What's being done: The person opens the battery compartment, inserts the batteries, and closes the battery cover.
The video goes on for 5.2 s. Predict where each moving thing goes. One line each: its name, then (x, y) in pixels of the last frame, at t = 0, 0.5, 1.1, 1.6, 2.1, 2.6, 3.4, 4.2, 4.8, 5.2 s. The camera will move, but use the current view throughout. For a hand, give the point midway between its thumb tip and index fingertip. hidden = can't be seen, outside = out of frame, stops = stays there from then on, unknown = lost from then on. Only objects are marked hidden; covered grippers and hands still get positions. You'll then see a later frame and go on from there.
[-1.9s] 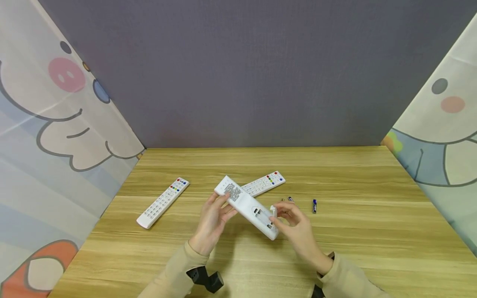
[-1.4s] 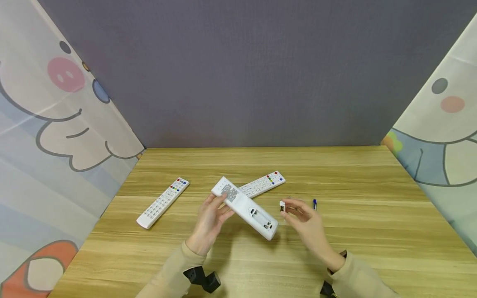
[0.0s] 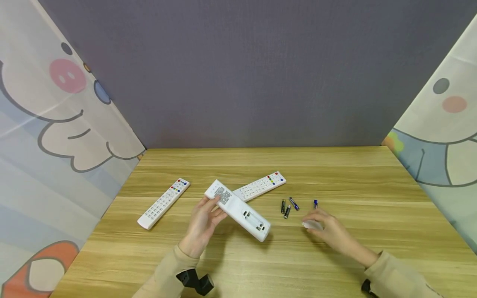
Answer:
right hand: (308, 231) (310, 234) (310, 236) (310, 231) (316, 222) (320, 212) (319, 206) (316, 209) (314, 205) (307, 202)

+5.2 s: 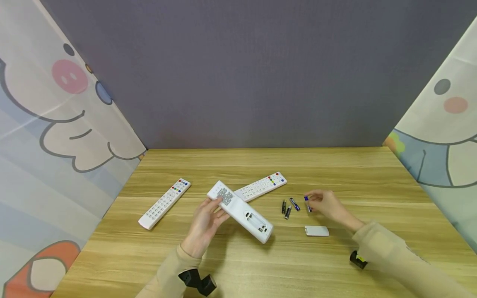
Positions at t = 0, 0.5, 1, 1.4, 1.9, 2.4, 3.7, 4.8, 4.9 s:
white remote control: (240, 211) (243, 211) (247, 213) stops
blue and silver battery: (308, 204) (298, 205) (287, 208) (280, 211) (275, 215) (272, 219) (268, 225) stops
left hand: (219, 199) (222, 199) (225, 199) (227, 199) stops
right hand: (308, 203) (299, 204) (288, 206) (281, 210) (274, 214) (270, 217) (263, 228) (264, 240) (263, 240)

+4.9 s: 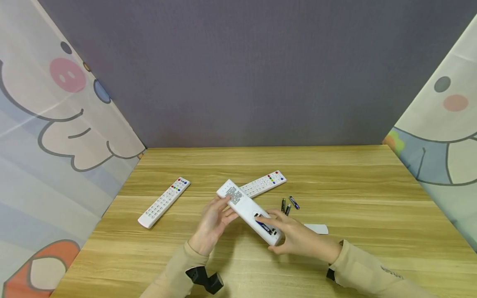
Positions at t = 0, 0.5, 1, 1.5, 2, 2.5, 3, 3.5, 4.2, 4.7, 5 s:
right hand: (262, 239) (262, 240) (263, 240) (263, 239) (270, 234) (280, 223) (290, 213) (298, 206) (297, 204) stops

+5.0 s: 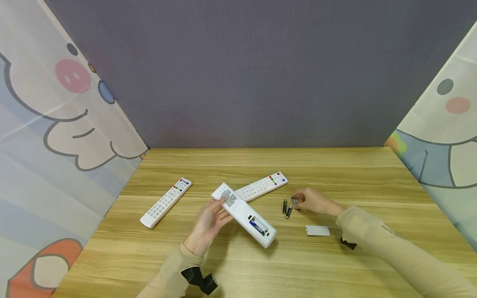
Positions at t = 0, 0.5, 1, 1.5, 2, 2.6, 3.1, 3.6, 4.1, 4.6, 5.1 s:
blue and silver battery: (295, 203) (295, 200) (294, 199) (290, 203) (283, 210) (276, 217) (273, 221) (271, 220) stops
right hand: (294, 205) (296, 203) (294, 202) (291, 206) (284, 215) (278, 224) (275, 230) (272, 231) (274, 226) stops

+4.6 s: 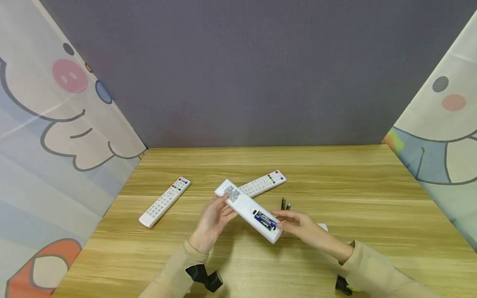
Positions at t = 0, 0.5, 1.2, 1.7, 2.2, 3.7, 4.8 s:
white battery cover: (323, 227) (323, 227) (323, 227) (323, 227) hidden (311, 227) (307, 223)
right hand: (276, 222) (274, 223) (273, 225) (279, 224) (297, 225) (308, 233) (304, 227)

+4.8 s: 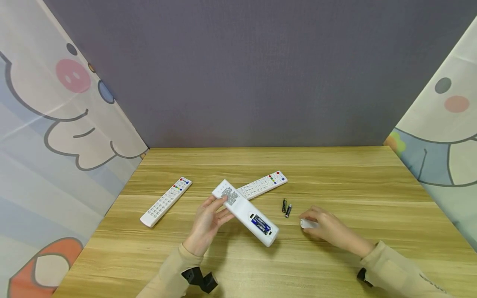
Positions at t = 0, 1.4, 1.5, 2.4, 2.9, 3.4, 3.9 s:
white battery cover: (309, 224) (295, 224) (293, 223) (281, 218) (277, 219) stops
right hand: (305, 228) (292, 222) (290, 221) (279, 219) (274, 219) (270, 220) (269, 221)

